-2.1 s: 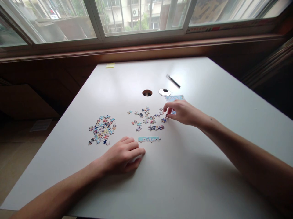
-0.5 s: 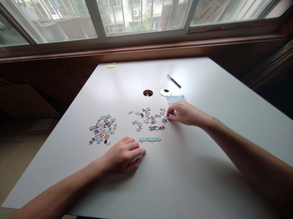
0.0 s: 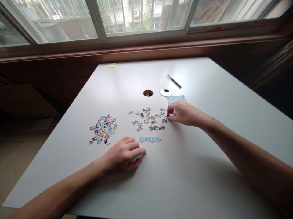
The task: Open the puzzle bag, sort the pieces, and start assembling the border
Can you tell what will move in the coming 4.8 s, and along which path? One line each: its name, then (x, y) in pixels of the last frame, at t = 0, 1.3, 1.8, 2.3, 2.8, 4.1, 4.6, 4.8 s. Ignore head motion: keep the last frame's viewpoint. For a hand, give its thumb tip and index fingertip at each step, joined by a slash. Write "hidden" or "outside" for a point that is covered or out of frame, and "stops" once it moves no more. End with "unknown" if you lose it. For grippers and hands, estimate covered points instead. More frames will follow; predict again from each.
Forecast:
light blue puzzle piece: (140, 125) (140, 125) (140, 125) (140, 125) (140, 125) (151, 123) (164, 138) (164, 139)
left hand: (140, 157)/(145, 154) (140, 157)/(145, 154) (140, 157)/(145, 155) (140, 157)/(146, 154) (140, 157)/(144, 154) (140, 157)/(143, 154) (141, 158)/(149, 149) (140, 159)/(151, 149)
right hand: (170, 117)/(169, 117) (170, 117)/(169, 117) (171, 117)/(169, 117) (169, 116)/(167, 117) (154, 118)/(152, 120) (154, 127)/(151, 120) (167, 140)/(163, 138) (167, 141)/(164, 140)

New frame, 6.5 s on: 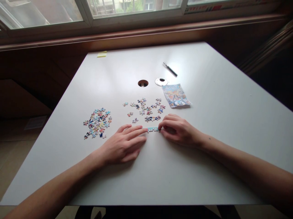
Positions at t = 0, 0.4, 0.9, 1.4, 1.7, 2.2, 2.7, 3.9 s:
light blue puzzle piece: (160, 129) (160, 129) (160, 129) (161, 126) stops
left hand: (137, 150)/(147, 141) (134, 140)/(141, 133) (134, 139)/(141, 133) (135, 140)/(142, 131) (136, 140)/(143, 129) (132, 134)/(138, 127) (132, 122)/(132, 114) (129, 125)/(136, 118)
right hand: (163, 130)/(160, 131) (164, 130)/(160, 132) (164, 130)/(160, 131) (166, 127)/(161, 128) (167, 126)/(161, 126) (167, 125)/(163, 124) (172, 124)/(170, 124) (174, 127)/(176, 128)

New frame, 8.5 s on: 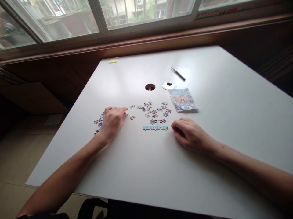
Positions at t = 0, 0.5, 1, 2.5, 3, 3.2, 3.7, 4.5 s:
multicolored puzzle piece: (148, 115) (148, 115) (148, 115) (147, 112) (147, 111) (146, 124) (148, 137) (148, 137)
left hand: (125, 113)/(128, 111) (131, 117)/(132, 120) (133, 124)/(133, 124) (148, 111)/(147, 112) (147, 111)/(147, 110) (144, 125)/(147, 125) (139, 134)/(140, 135) (145, 138)/(146, 137)

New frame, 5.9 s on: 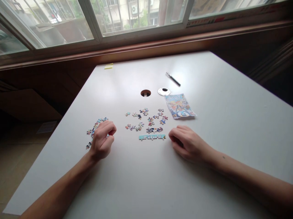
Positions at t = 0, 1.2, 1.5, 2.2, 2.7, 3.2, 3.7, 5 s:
left hand: (112, 136)/(109, 138) (114, 139)/(110, 139) (114, 138)/(110, 139) (115, 139)/(111, 140) (115, 139)/(112, 139) (116, 138)/(112, 139) (116, 138)/(112, 139) (141, 108)/(144, 108)

